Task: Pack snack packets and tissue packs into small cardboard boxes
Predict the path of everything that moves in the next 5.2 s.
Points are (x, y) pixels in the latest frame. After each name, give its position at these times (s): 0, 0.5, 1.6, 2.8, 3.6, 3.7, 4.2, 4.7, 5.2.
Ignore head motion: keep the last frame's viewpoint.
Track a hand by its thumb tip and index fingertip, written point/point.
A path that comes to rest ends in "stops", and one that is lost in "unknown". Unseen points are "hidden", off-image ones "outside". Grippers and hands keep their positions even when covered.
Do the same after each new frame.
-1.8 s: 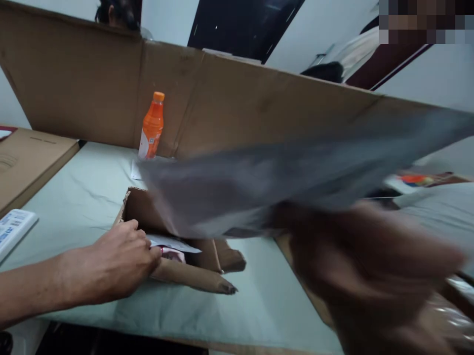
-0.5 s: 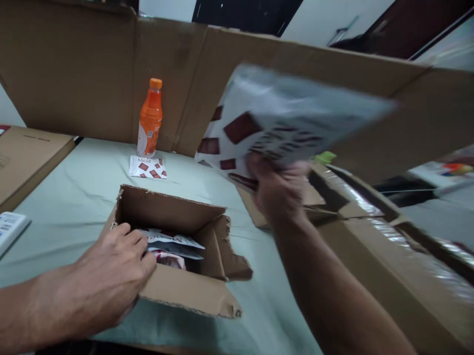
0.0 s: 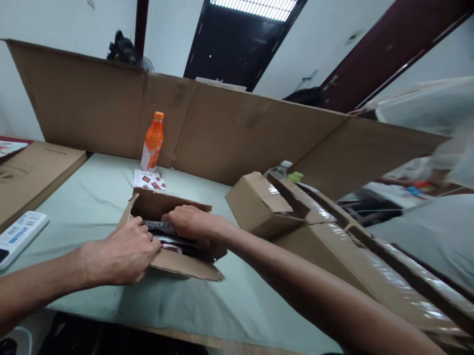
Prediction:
small cardboard box with torn flaps: (174, 237) (168, 235) (158, 229) (302, 265) stops
white snack packet with brown squares: (159, 227) (169, 226) hidden hidden hidden hidden hidden hidden hidden
left hand: (146, 260)/(145, 255) (124, 239)/(135, 211) (128, 214)/(135, 203) (143, 253)/(147, 241) (142, 302)/(144, 275) (142, 301)/(144, 275) (141, 299)/(142, 273) (142, 302)/(143, 276) (136, 301)/(140, 278)
right hand: (172, 224)/(166, 230) (223, 214)/(210, 208) (183, 266)/(173, 219) (206, 297)/(209, 274) (211, 317)/(209, 292) (213, 320)/(210, 296) (215, 325)/(214, 301) (218, 329)/(214, 304) (218, 328)/(213, 303)

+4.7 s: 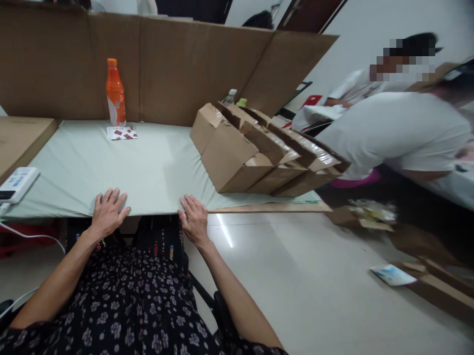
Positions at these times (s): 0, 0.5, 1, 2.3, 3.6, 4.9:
small cardboard box with torn flaps: (231, 160) (231, 160) (231, 160) (166, 217) (143, 189) hidden
white snack packet with brown squares: hidden hidden hidden (147, 217) (142, 138) (142, 138)
white snack packet with brown squares: hidden hidden hidden (147, 208) (148, 131) (148, 131)
pink snack packet: hidden hidden hidden (145, 197) (118, 164) (133, 128)
left hand: (127, 208)/(126, 197) (122, 208)/(124, 198) (120, 207)/(122, 197) (127, 195)/(119, 163) (106, 184)/(94, 158) unknown
right hand: (180, 210)/(178, 201) (180, 210)/(177, 199) (207, 191)/(205, 180) (158, 187)/(152, 191) (125, 151)/(121, 154) (147, 162)/(144, 161)

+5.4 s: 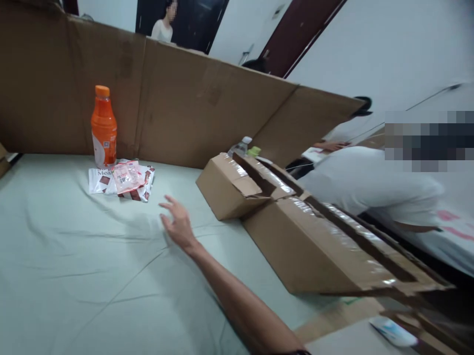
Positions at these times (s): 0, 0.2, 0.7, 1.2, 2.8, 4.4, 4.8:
small taped cardboard box: (231, 185) (225, 183) (201, 222) (183, 286) (129, 287) (4, 161) (4, 161)
long taped cardboard box: (311, 247) (311, 247) (311, 247) (311, 247) (311, 247) (295, 239) (222, 271)
red snack bag: hidden hidden hidden (203, 348) (105, 249) (115, 161) (115, 161)
right hand: (165, 212)/(160, 202) (221, 178)/(226, 167) (237, 234)/(224, 235) (232, 314)/(192, 285) (138, 232)/(133, 239) (307, 223)/(316, 226) (270, 308)/(249, 305)

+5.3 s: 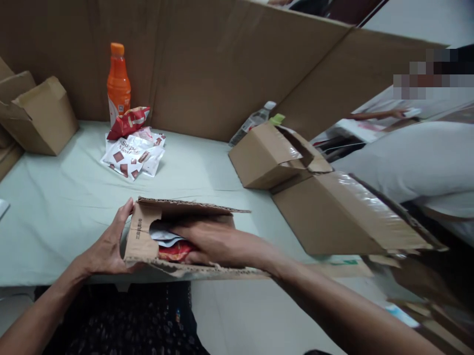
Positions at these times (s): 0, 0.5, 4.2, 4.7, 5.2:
long taped cardboard box: (181, 237) (162, 226) hidden hidden hidden
small brown cardboard box: (265, 156) hidden (242, 181) (224, 235) (218, 234)
bunch of white snack packets: (164, 235) (210, 168) (150, 174) stops
orange and beige snack packet: hidden hidden hidden (213, 219) (193, 228)
left hand: (144, 267)/(129, 200) (132, 252)/(116, 192) unknown
right hand: (184, 249)/(167, 234) (228, 177)/(223, 185) (280, 193)/(276, 192) (260, 246)/(232, 241) (230, 234)/(219, 235)

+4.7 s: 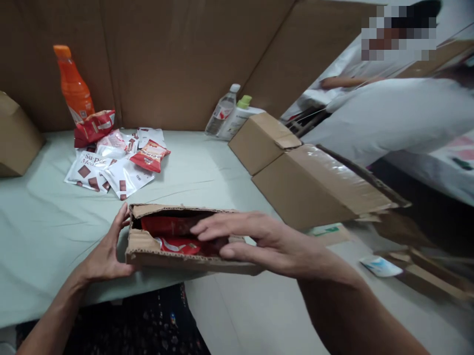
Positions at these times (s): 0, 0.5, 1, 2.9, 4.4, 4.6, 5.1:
small brown cardboard box: (189, 240) (191, 236) (171, 251) outside outside stops
long brown cardboard box: (315, 187) (315, 187) (315, 187) (315, 187) (300, 189) (275, 195) (139, 252)
orange and beige snack packet: (174, 226) (167, 233) (170, 199) (140, 153) stops
left hand: (140, 262)/(123, 202) (137, 270)/(125, 214) (133, 274)/(113, 214) outside (139, 291)/(151, 256) (128, 276)/(137, 246) (113, 286)/(88, 212)
right hand: (219, 249)/(194, 246) (203, 233)/(194, 236) (199, 177)/(200, 185) (122, 207)/(125, 208) (301, 170)/(323, 177) (278, 182)/(286, 183) (177, 268)/(155, 255)

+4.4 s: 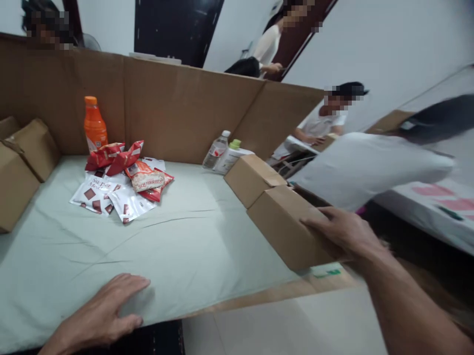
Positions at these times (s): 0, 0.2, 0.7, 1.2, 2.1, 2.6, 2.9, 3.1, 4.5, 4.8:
long brown cardboard box: (293, 227) (270, 231) (132, 274) (149, 279) (127, 241) (58, 156) (63, 155) stops
small cardboard box of tissue packs: (252, 177) (252, 177) (252, 177) (252, 177) (252, 177) (252, 177) (252, 177) (252, 177) (255, 173) (248, 197)
clear and red rice cracker bag: hidden hidden (139, 278) (149, 272) (192, 198) (198, 196) stops
left hand: (132, 323)/(148, 284) (123, 303)/(135, 270) (109, 309)/(94, 229) (107, 312)/(97, 235) (75, 295)/(52, 228) (62, 179)/(10, 165) (69, 176)/(51, 169) (79, 196)/(53, 186) unknown
right hand: (293, 209)/(313, 218) (272, 218)/(280, 220) (175, 289)/(155, 276) (170, 252)/(167, 264) (206, 194)/(209, 188) (196, 217)/(198, 208) (197, 223)/(201, 212) (211, 217)/(234, 206) (262, 164)/(265, 163) (276, 200)/(273, 203)

